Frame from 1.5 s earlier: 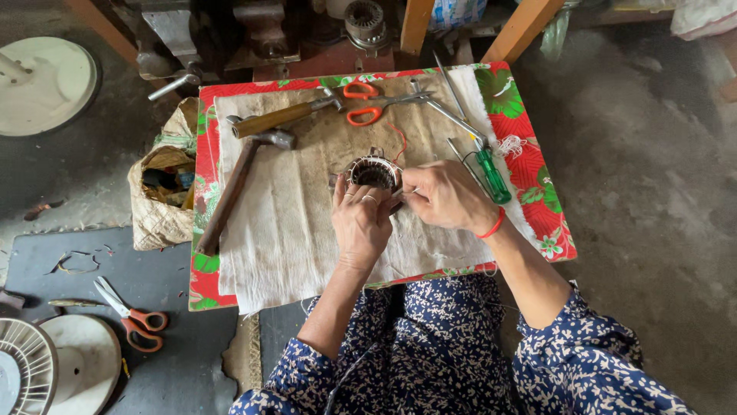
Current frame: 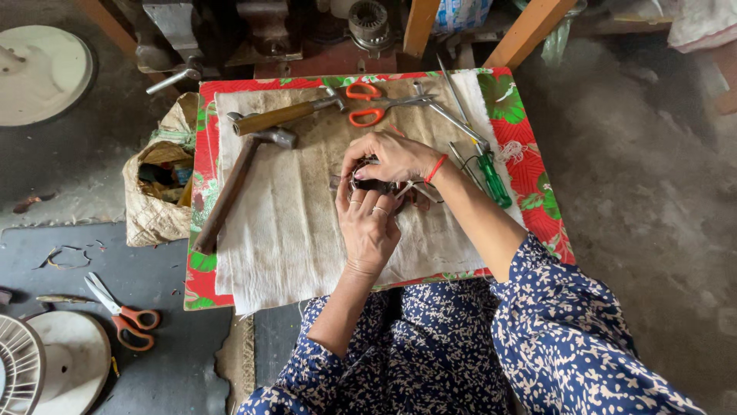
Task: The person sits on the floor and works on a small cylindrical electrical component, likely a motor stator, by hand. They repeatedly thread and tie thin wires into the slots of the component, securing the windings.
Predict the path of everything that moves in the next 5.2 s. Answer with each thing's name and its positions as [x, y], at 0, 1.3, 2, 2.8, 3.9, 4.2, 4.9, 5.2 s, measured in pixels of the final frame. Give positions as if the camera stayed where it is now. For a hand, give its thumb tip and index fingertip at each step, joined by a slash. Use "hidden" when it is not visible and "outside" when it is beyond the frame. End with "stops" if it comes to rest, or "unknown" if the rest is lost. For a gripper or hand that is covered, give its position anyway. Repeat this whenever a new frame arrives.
white binding thread: [357, 174] [397, 181] [415, 282] [472, 208] [495, 234] [467, 236] [466, 236] [483, 218]
left hand: [388, 211]/[392, 201] [389, 198]/[389, 201] [384, 202]/[387, 201] [383, 200]/[384, 199] [383, 199]/[380, 203] [382, 199]/[379, 202] [388, 190]/[381, 192] [390, 178]/[383, 174]
right hand: [359, 178]/[348, 175] [406, 189]/[402, 182] [426, 286]/[431, 288] [471, 198]/[475, 192] [492, 233]/[501, 230] [471, 235]/[475, 233] [483, 236]/[482, 232] [504, 224]/[504, 218]

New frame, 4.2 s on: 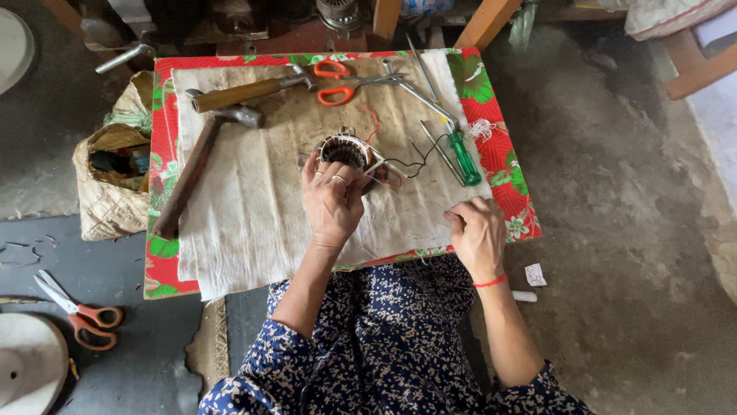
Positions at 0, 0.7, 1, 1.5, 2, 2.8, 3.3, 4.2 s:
white binding thread: [444, 216] [444, 217] [460, 196] [397, 179] [387, 167] [386, 159] [384, 158] [371, 183]
left hand: [360, 179]/[357, 181] [367, 169]/[360, 172] [368, 158]/[361, 154] [370, 155]/[360, 152] [370, 156]/[360, 154] [367, 147]/[358, 147] [362, 146]/[353, 147] [357, 178]/[354, 177]
right hand: [448, 214]/[452, 212] [460, 215]/[459, 212] [479, 202]/[479, 196] [411, 186]/[410, 181] [399, 189]/[404, 192] [388, 182]/[397, 189] [385, 182]/[393, 188] [367, 189]/[365, 180]

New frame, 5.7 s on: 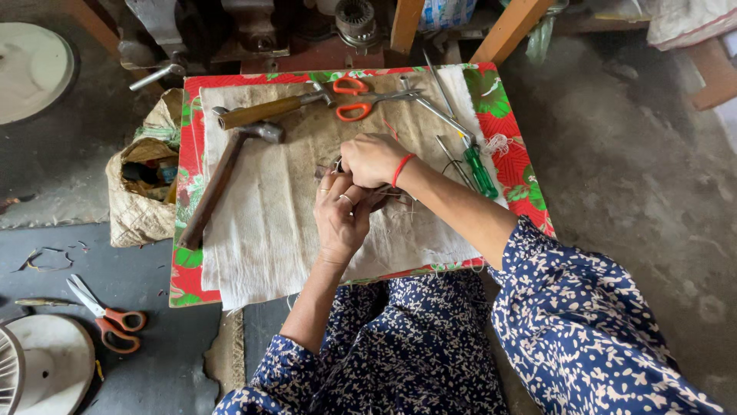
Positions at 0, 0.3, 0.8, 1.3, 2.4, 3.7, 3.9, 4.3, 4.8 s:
white binding thread: [390, 198] [388, 197] [399, 211] [390, 201] [395, 208] [386, 196] stops
right hand: [363, 175]/[359, 175] [366, 171]/[357, 170] [398, 226]/[401, 215] [391, 216]/[392, 209] [402, 215]/[400, 213] [395, 220]/[383, 198] [392, 208]/[383, 197] [396, 202]/[394, 192] [375, 175]/[356, 171]

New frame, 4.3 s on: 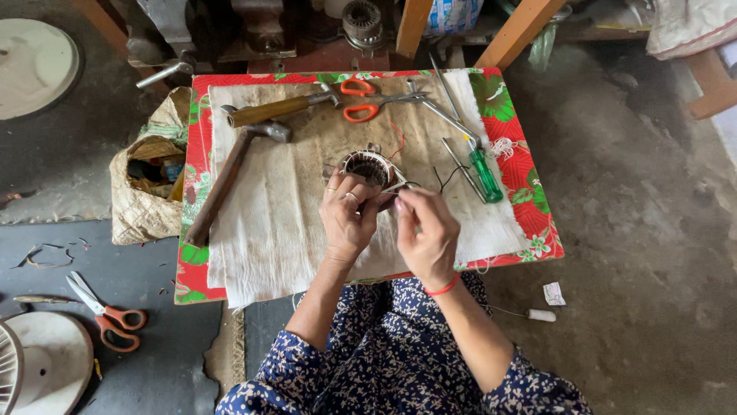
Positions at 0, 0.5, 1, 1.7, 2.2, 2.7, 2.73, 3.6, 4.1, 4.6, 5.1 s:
white binding thread: [394, 193] [390, 192] [392, 190] [405, 158] [405, 179] [393, 193] [393, 194] [390, 207] [385, 217] [417, 219] [448, 197]
right hand: [404, 201]/[402, 191] [382, 175]/[363, 171] [374, 169]/[369, 159] [426, 129]/[433, 124] [417, 162]/[422, 163] [398, 195]/[407, 194] [397, 195]/[407, 193] [382, 220]/[391, 212] [385, 220]/[392, 224] [445, 231]/[451, 234] [487, 205]/[490, 208]

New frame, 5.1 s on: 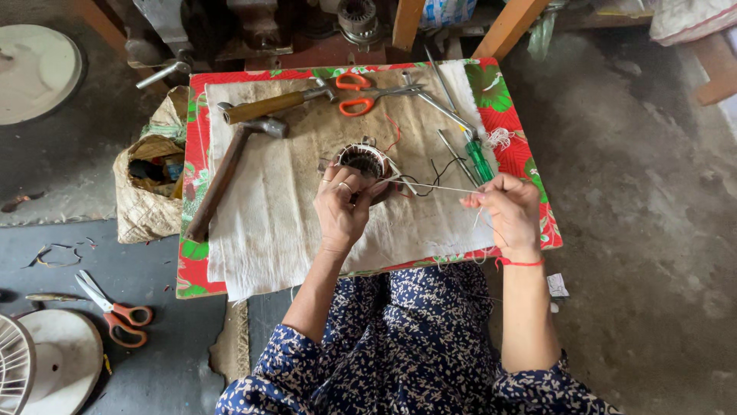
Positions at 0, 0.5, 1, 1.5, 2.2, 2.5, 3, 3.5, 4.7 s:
white binding thread: [443, 188] [418, 204] [398, 191] [391, 182] [379, 189] [379, 189] [384, 179] [370, 189] [381, 191]
right hand: [483, 195]/[486, 198] [431, 216]/[435, 206] [401, 198]/[397, 212] [422, 164]/[407, 177] [398, 155]/[394, 179] [397, 188]/[390, 209] [390, 131]/[392, 153] [384, 165]/[385, 167] [391, 184]/[402, 178]

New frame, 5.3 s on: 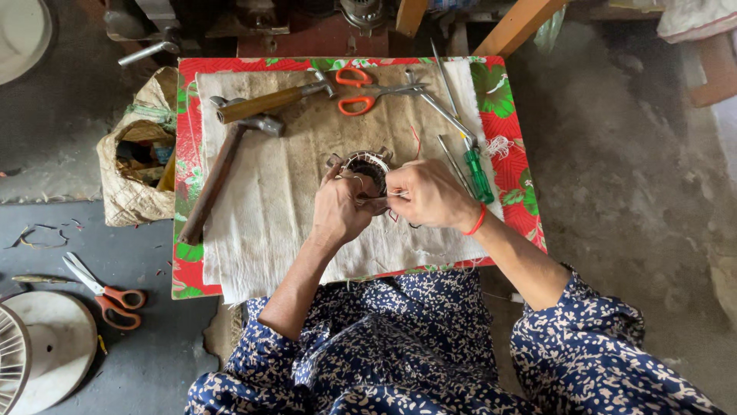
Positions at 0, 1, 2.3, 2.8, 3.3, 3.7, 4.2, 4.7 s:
white binding thread: [382, 197] [387, 196] [394, 220] [394, 215] [388, 212] [392, 214] [391, 211] [394, 207]
right hand: [393, 194]/[405, 192] [398, 187]/[407, 184] [414, 195]/[402, 180] [407, 211]/[402, 199] [391, 217]/[391, 198] [396, 241]/[409, 220] [370, 269]/[376, 243] [357, 248]/[368, 215]

